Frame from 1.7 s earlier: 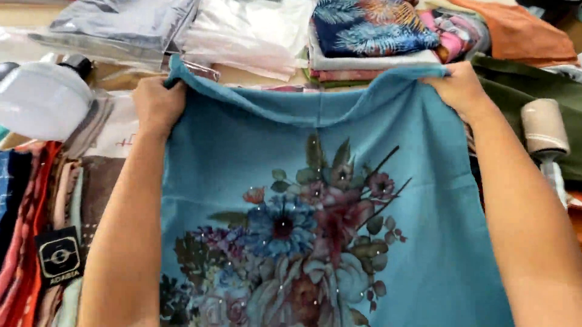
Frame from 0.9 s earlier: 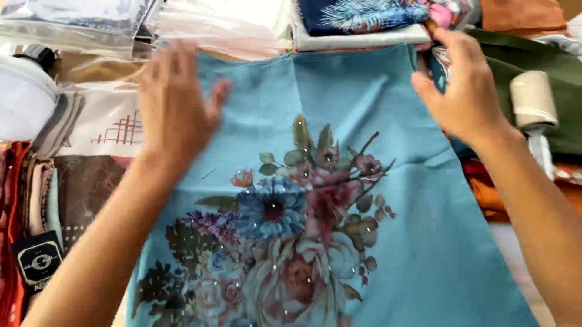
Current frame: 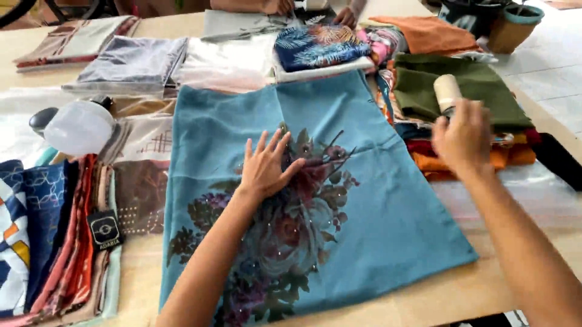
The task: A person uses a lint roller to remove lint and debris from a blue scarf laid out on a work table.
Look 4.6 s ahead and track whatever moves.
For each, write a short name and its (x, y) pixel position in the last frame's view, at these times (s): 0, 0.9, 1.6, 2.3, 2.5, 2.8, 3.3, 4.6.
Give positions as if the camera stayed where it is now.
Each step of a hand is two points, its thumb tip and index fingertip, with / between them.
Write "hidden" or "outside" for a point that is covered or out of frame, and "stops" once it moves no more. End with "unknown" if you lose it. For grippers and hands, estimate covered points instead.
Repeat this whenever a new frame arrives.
lint roller: (450, 104) (291, 113) (328, 76) (340, 116) (301, 147) (397, 131) (334, 150) (307, 128)
left hand: (303, 164)/(289, 135) (289, 146)/(278, 130) (289, 147)/(276, 130) (287, 144)/(275, 130) (284, 144)/(274, 130) (287, 146)/(273, 131) stops
right hand: (440, 120)/(451, 110) (292, 123)/(306, 114) (328, 95)/(342, 94) (337, 131)/(353, 135) (305, 161)/(321, 160) (386, 144)/(405, 143) (339, 167)/(355, 159) (309, 140)/(323, 138)

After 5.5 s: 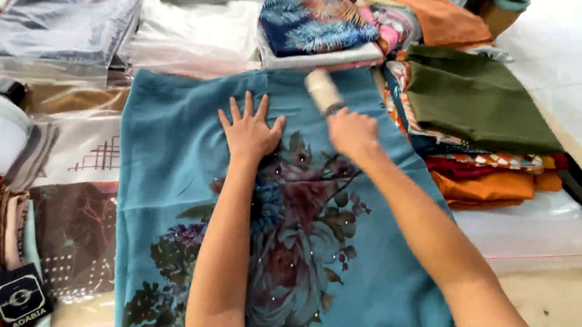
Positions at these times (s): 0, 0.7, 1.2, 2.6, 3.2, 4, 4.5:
lint roller: (328, 100) (331, 103) (292, 119) (299, 139) (317, 142) (324, 148) (371, 96)
left hand: (284, 118)/(265, 99) (287, 122)/(265, 98) (275, 112)/(265, 98) (268, 110)/(262, 97) (272, 111)/(262, 96) (270, 113)/(263, 98) (272, 116)/(261, 99)
right hand: (333, 118)/(350, 113) (337, 125)/(347, 112) (307, 138)/(318, 125) (309, 162)/(325, 148) (329, 168)/(347, 161) (328, 174)/(346, 169) (367, 115)/(385, 115)

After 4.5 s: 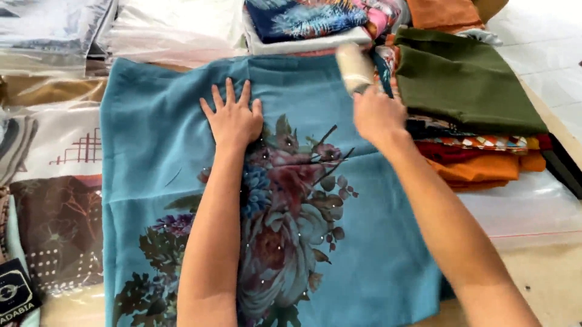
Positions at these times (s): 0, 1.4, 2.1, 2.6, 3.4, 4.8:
lint roller: (357, 77) (224, 94) (177, 87) (110, 78) (103, 168) (42, 130)
left hand: (258, 101)/(246, 84) (214, 111)/(203, 111) (163, 111)/(150, 113) (122, 104)/(109, 112) (132, 198)/(120, 223) (71, 153)/(61, 167)
right hand: (354, 98)/(373, 97) (308, 101)/(310, 99) (301, 105)/(311, 88) stops

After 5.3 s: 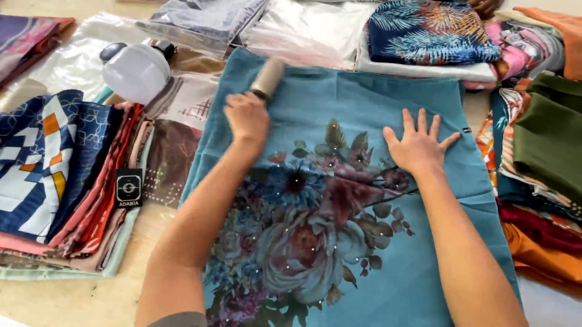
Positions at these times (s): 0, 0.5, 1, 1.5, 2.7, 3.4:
lint roller: (264, 86) (285, 74) (206, 71) (213, 70) (195, 158) (189, 245)
left hand: (258, 103)/(248, 104) (273, 96)/(262, 96) (212, 86)/(202, 94) (218, 85)/(207, 94) (196, 182)/(184, 190) (188, 275)/(174, 288)

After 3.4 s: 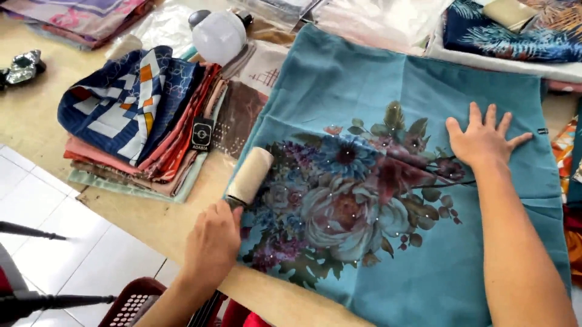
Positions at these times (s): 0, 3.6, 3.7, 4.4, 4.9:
lint roller: (244, 186) (247, 121) (277, 114) (310, 131) (265, 281)
left hand: (241, 211)/(227, 220) (247, 144)/(250, 159) (272, 135)/(293, 144) (285, 101)/(295, 91) (287, 99)/(295, 86)
right hand: (451, 117)/(476, 104) (461, 145)/(425, 137) (374, 136)/(359, 127) (326, 151)/(332, 142) (285, 278)/(287, 271)

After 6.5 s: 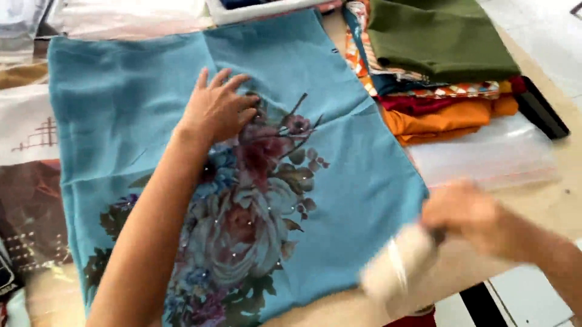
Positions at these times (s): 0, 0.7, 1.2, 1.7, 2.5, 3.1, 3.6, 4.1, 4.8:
lint roller: (409, 254) (451, 242) (337, 153) (326, 104) (202, 122) outside (154, 109) (114, 91) (251, 101)
left hand: (261, 112)/(267, 95) (338, 110)/(350, 98) (228, 144)/(218, 118) (221, 151)/(210, 127) (211, 143)/(205, 155) (51, 197)/(36, 213) (164, 136)/(154, 143) (135, 128)/(143, 140) (312, 193)/(307, 154)
right hand: (438, 222)/(424, 220) (485, 212)/(461, 217) (344, 179)/(350, 169) (332, 128)/(344, 128) (264, 128)/(260, 123) (282, 124)/(285, 115) (285, 122)/(286, 114) (275, 120)/(272, 117) (277, 98)/(275, 86)

